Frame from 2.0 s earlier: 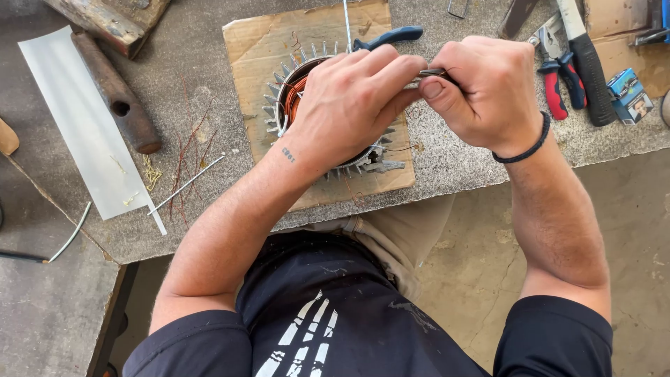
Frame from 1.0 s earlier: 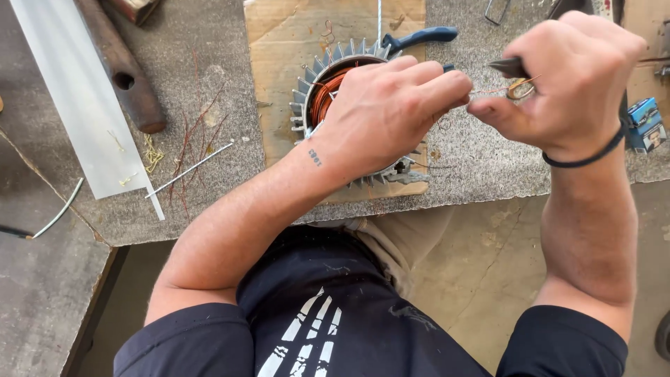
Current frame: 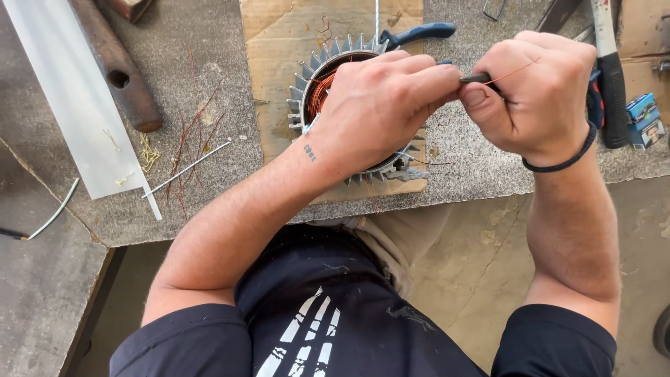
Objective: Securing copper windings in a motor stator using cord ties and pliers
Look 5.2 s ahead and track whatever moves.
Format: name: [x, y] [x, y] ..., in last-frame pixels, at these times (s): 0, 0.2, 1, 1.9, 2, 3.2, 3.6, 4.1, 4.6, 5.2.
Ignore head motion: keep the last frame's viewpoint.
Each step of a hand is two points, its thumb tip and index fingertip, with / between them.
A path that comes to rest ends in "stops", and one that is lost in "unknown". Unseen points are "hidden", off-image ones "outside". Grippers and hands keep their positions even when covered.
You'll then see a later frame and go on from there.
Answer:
small red-handled pliers: [478, 79] [493, 75] [507, 75] [448, 119] [449, 119] hidden hidden [456, 149] [458, 141] [459, 132]
copper lead wire with white sleeve: [466, 86] [473, 84] [478, 86] [478, 89] [477, 80] hidden hidden hidden hidden [433, 145]
left hand: [446, 90]/[438, 93] [450, 88]/[448, 90] [458, 91]/[445, 92] [454, 94]/[469, 83] [457, 91]/[471, 77] [477, 42]/[466, 77] [488, 43]/[456, 52] outside [413, 209]/[413, 205] [426, 139]/[452, 130]
right hand: [469, 84]/[489, 82] [497, 77]/[503, 77] [531, 84]/[520, 80] [433, 118]/[449, 123] [433, 120]/[449, 124] [422, 75]/[459, 104] [421, 74]/[454, 104] [446, 113]/[438, 116] [427, 145]/[424, 130] [416, 146]/[419, 138]

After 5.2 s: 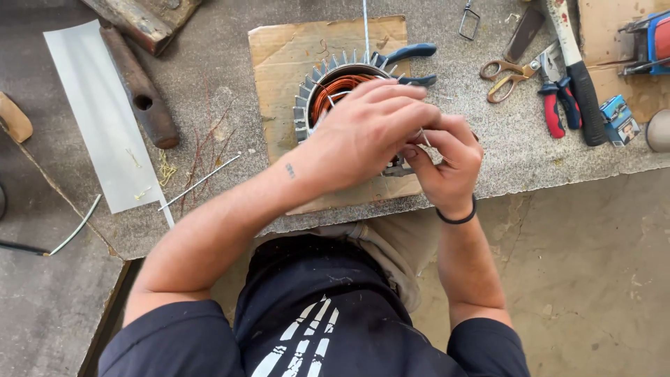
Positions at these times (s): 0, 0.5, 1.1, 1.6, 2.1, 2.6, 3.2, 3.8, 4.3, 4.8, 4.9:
copper lead wire with white sleeve: [423, 136] [407, 151] [419, 145] [415, 146] [413, 148] [408, 147] [415, 147] hidden hidden hidden hidden
left hand: [415, 127]/[436, 117] [401, 138]/[396, 141] [396, 137]/[413, 142] [414, 137]/[403, 139] [393, 128]/[399, 135] [400, 129]/[398, 138] [405, 136]/[401, 139] [417, 143]/[414, 138] unknown
right hand: [409, 140]/[410, 134] [414, 149]/[411, 143] [417, 151]/[423, 151] [411, 149]/[419, 148] [408, 156]/[417, 143] [409, 147]/[418, 145] [417, 150]/[430, 147] [431, 183]/[441, 181] [325, 173]/[354, 178] [340, 175]/[344, 172] [378, 179]/[384, 176]

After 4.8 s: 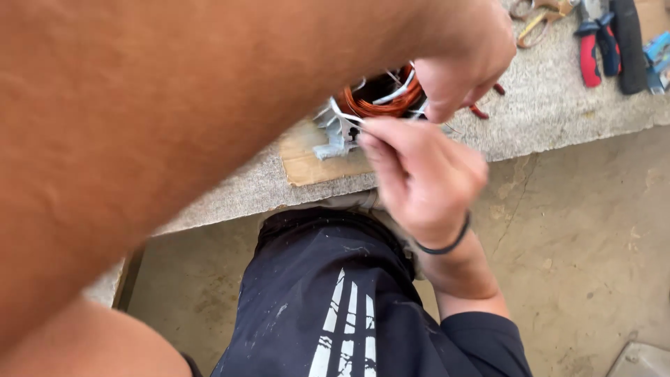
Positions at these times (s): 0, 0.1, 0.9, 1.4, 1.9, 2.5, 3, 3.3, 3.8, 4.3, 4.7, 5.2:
copper lead wire with white sleeve: hidden hidden [425, 122] [428, 108] [418, 102] [415, 93] [416, 95] [419, 96] [417, 99] [420, 100] stops
left hand: [428, 119]/[443, 103] [426, 112]/[434, 106] [392, 111]/[397, 115] [398, 109]/[395, 108] [400, 98]/[402, 105] [410, 94]/[417, 92] [409, 84]/[416, 84] [423, 89]/[412, 83] [421, 97]/[404, 84] [424, 96]/[408, 81] [418, 90]/[417, 79] [412, 80]/[417, 82]
right hand: [369, 132]/[372, 128] [410, 136]/[416, 132] [440, 119]/[454, 125] [442, 105]/[454, 113] [441, 103]/[453, 108] [442, 92]/[455, 83] [412, 98]/[423, 100] [415, 104]/[436, 91] [424, 97]/[424, 94] [420, 100]/[422, 96] [418, 99]/[420, 93] [420, 109]/[423, 93]

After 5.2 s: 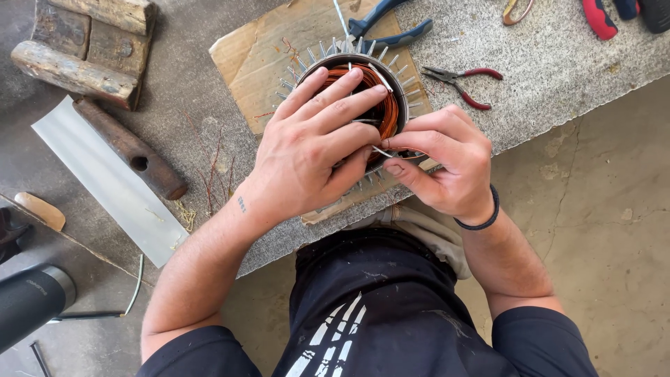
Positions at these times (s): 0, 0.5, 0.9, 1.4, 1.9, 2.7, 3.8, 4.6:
left hand: [370, 140]/[378, 137] [367, 145]/[356, 143] [368, 162]/[383, 140] [376, 147]/[372, 146] [384, 147]/[380, 144] [388, 155]/[391, 149] [379, 157]/[380, 153] [377, 146]/[365, 146]
right hand: [387, 161]/[389, 141] [386, 155]/[388, 149] [388, 147]/[394, 145] [386, 152]/[389, 142] [389, 151]/[403, 138] [403, 173]/[414, 179] [400, 156]/[405, 144] [407, 156]/[410, 143]

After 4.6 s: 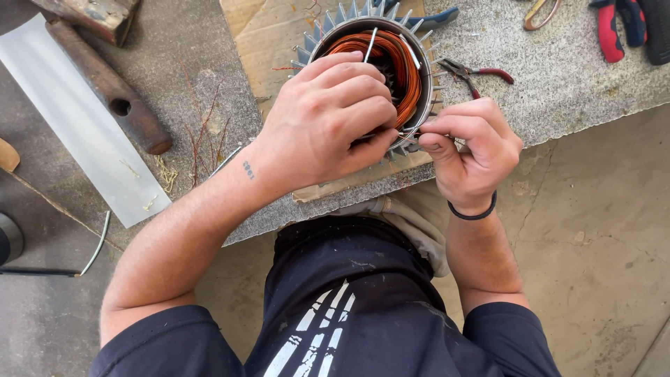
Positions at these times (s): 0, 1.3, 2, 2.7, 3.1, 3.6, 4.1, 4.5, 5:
copper lead wire with white sleeve: [414, 132] [406, 123] [405, 122] [403, 123] [407, 117] [411, 111] [416, 103] [403, 113] [391, 107]
left hand: [400, 119]/[387, 118] [406, 112]/[386, 116] [406, 113]/[390, 116] [404, 107]/[388, 109] [381, 87]/[383, 115] [389, 97]/[390, 114] [386, 92]/[385, 111] [376, 89]/[383, 112] [370, 89]/[374, 116]
right hand: [428, 136]/[429, 125] [408, 130]/[404, 123] [399, 120]/[408, 111] [413, 121]/[410, 116] [400, 104]/[410, 101] [435, 88]/[423, 92] [434, 135]/[435, 106] [416, 117]/[416, 109] [409, 106]/[412, 94]

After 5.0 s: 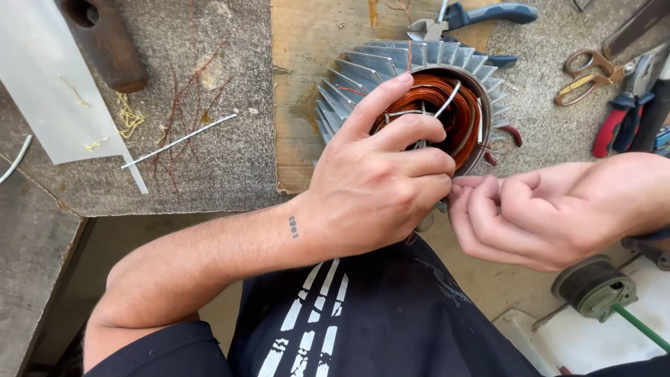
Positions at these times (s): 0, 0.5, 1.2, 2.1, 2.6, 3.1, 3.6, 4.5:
copper lead wire with white sleeve: [453, 185] [478, 191] [463, 181] [470, 189] [463, 191] [469, 187] [463, 187] [477, 191]
right hand: [470, 192]/[476, 176] [495, 214]/[485, 191] [461, 212]/[472, 193] [469, 208]/[467, 184] [468, 204]/[467, 200] [456, 203]/[462, 196] [478, 210]/[468, 199] [519, 236]/[514, 207]

